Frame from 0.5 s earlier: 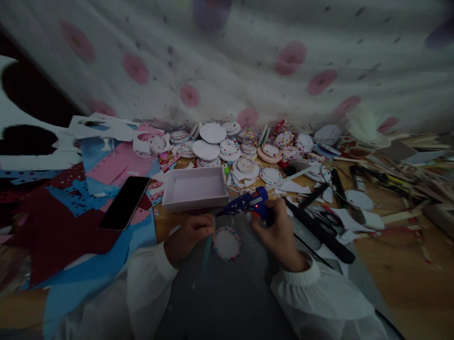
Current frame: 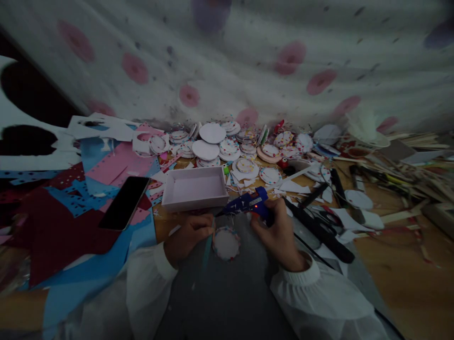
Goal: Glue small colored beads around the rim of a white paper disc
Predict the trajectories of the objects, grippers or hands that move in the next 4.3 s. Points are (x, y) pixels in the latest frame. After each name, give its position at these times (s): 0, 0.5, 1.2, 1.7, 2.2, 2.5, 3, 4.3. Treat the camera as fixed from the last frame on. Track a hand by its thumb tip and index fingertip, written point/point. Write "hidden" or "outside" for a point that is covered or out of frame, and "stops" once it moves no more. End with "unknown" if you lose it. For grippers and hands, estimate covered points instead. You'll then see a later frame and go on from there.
teal tweezers: (208, 246) (208, 246) (207, 239) (223, 249) (245, 262) (256, 243) (270, 215) (251, 220)
left hand: (215, 230)/(211, 243) (215, 230)/(212, 243) (212, 228)/(203, 235) unknown
right hand: (254, 215)/(263, 207) (255, 214)/(264, 206) (253, 208)/(259, 203) (249, 228)/(243, 228) (240, 249)/(227, 245) (254, 228)/(247, 227) (259, 214)/(259, 215) (241, 220)/(242, 221)

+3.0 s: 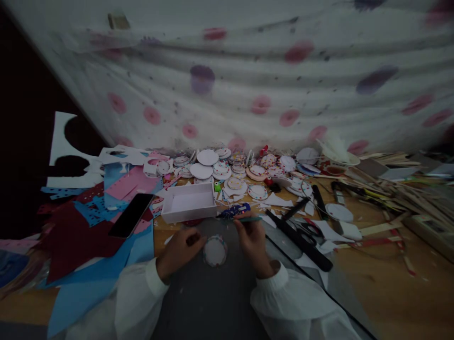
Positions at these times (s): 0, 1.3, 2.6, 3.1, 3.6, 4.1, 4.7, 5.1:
teal tweezers: (245, 220) (233, 226) (232, 228) (234, 226) (232, 227) (234, 227) (235, 224) (235, 223)
right hand: (237, 219)/(237, 220) (225, 226)/(227, 228) (226, 229)/(226, 229) (227, 227)/(227, 227) (225, 228)/(226, 228) (226, 228)/(226, 229) (225, 223)/(229, 225) (225, 223)/(229, 226)

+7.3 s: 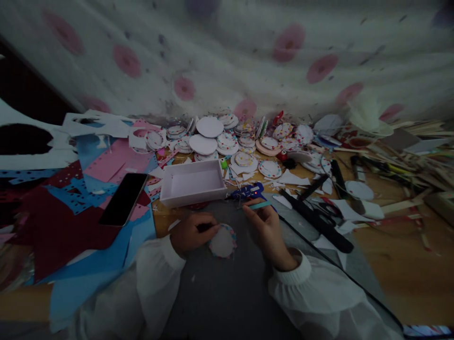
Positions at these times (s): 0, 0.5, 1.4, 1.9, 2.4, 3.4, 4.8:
teal tweezers: (254, 207) (254, 210) (253, 213) (250, 210) (252, 209) (257, 214) (243, 220)
left hand: (219, 226)/(217, 234) (214, 219)/(209, 234) (211, 212)/(213, 226) (214, 214)/(217, 228) (214, 215)/(219, 222) (210, 215)/(206, 190) (212, 218)/(214, 215)
right hand: (245, 206)/(247, 208) (242, 208)/(247, 208) (243, 212)/(246, 213) (241, 213)/(245, 213) (244, 208)/(248, 210) (247, 212)/(251, 213) (235, 216)/(244, 223)

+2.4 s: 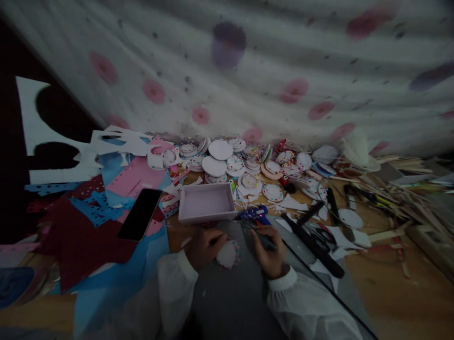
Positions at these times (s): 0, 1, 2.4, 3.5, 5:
teal tweezers: (260, 234) (264, 238) (254, 246) hidden (218, 251)
left hand: (225, 236)/(228, 242) (222, 236)/(218, 212) (223, 238)/(224, 235) (222, 235)/(225, 240) (226, 233)/(222, 245)
right hand: (253, 233)/(257, 235) (255, 236)/(259, 237) (246, 241)/(255, 248) unknown

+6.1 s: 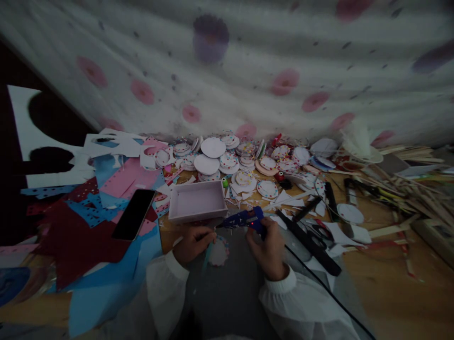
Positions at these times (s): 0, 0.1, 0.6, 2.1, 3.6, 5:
teal tweezers: (208, 252) (208, 252) (208, 252) (208, 253) (207, 265) (256, 245)
left hand: (216, 233)/(213, 245) (216, 233)/(213, 245) (216, 233)/(213, 245) (216, 233)/(213, 245) (212, 238)/(211, 243) (210, 239)/(203, 251)
right hand: (250, 228)/(258, 221) (251, 228)/(258, 221) (250, 228)/(257, 221) (252, 227)/(258, 220) (252, 241)/(248, 243) (245, 238)/(246, 237)

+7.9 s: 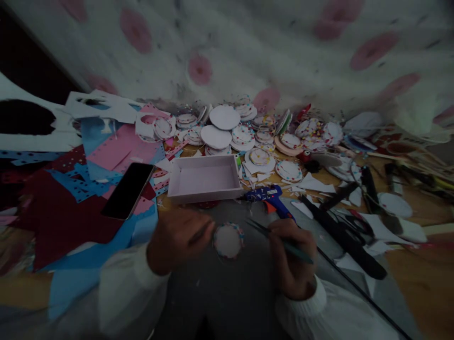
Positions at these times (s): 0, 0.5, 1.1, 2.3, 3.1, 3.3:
teal tweezers: (282, 242) (301, 228) stops
left hand: (206, 224)/(209, 225) (146, 184)/(125, 169) (147, 185)/(123, 167) (118, 190)/(127, 183) (193, 200)/(201, 192) (165, 193)/(170, 191)
right hand: (271, 237)/(274, 234) (292, 219)/(294, 219) (287, 218)/(288, 219) stops

